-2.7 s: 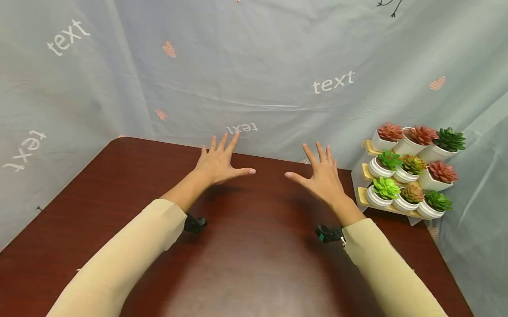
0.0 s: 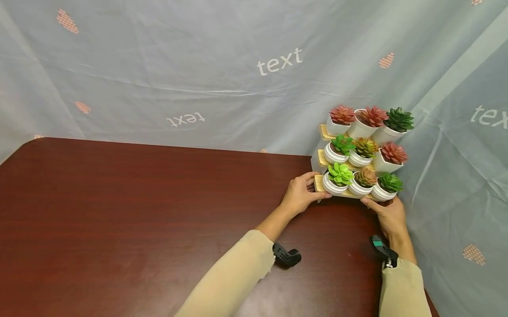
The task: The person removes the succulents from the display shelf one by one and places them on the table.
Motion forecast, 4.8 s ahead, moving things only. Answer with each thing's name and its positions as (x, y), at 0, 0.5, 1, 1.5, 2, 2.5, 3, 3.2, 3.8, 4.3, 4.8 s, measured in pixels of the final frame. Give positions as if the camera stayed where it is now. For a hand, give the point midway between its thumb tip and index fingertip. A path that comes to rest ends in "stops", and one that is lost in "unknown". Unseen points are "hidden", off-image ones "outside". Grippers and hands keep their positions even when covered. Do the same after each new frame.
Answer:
brown succulent in ribbed white pot: (364, 181) (363, 181) (362, 183) (361, 183) (358, 182) (355, 180) stops
lime succulent in ribbed white pot: (338, 179) (336, 178) (336, 180) (333, 180) (330, 179) (327, 178) stops
left hand: (315, 185) (315, 185) (317, 186) (316, 186) (315, 185) (311, 181) (310, 181) (309, 180) (303, 176) stops
right hand: (355, 190) (356, 190) (356, 193) (356, 192) (355, 190) (356, 188) (357, 189) (356, 189) (357, 191) (359, 190) (370, 186)

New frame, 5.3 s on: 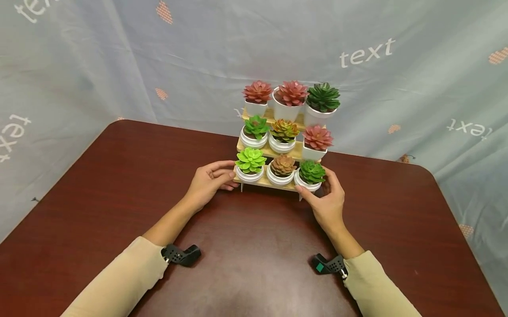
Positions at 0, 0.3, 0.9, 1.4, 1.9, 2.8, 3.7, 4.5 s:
green succulent in ribbed white pot: (310, 175) (312, 176) (338, 172) (356, 165) (360, 160) (354, 159) stops
right hand: (294, 175) (296, 175) (323, 169) (341, 162) (345, 158) (341, 156) (339, 158) (354, 144)

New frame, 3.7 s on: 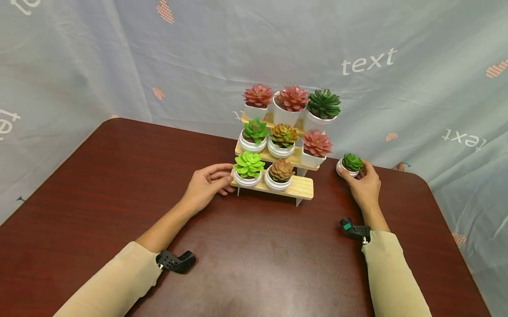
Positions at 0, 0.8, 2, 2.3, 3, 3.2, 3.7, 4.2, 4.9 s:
brown succulent in ribbed white pot: (279, 174) (279, 174) (279, 174) (279, 174) (279, 175) (279, 175) (279, 176) (276, 177) (319, 156)
right hand: (336, 163) (352, 150) (275, 173) (268, 177) (263, 179) (265, 176) (264, 175) (264, 179) (307, 158)

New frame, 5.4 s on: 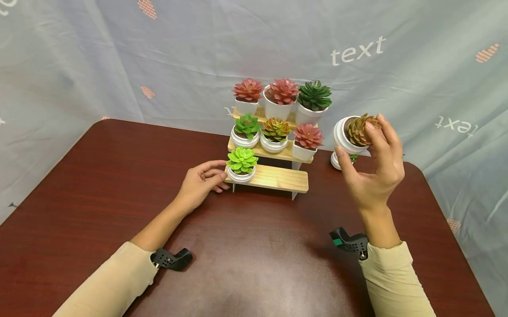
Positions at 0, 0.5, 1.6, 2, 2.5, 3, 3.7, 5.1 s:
brown succulent in ribbed white pot: (356, 133) (392, 130) (377, 157) (372, 162) (368, 164) stops
right hand: (342, 135) (375, 128) (363, 154) (359, 159) (355, 161) (354, 162) (366, 140) (245, 147)

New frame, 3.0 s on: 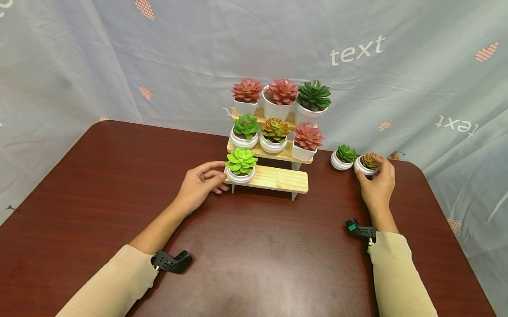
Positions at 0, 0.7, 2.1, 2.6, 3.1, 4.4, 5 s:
lime succulent in ribbed white pot: (240, 166) (240, 166) (240, 166) (240, 166) (240, 165) (256, 149) (316, 126)
right hand: (354, 162) (366, 139) (244, 148) (227, 162) (225, 168) (243, 152) (305, 128)

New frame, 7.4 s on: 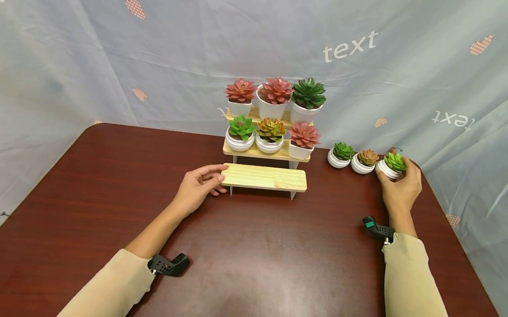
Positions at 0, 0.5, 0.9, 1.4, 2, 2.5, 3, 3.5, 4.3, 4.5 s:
pink succulent in square white pot: (302, 140) (302, 140) (302, 140) (302, 140) (302, 140) (302, 140) (302, 140) (302, 140) (314, 135) (326, 131)
right hand: (378, 163) (378, 162) (377, 163) (393, 140) (347, 109) (297, 130) (285, 141) (286, 139) (298, 134) (309, 130)

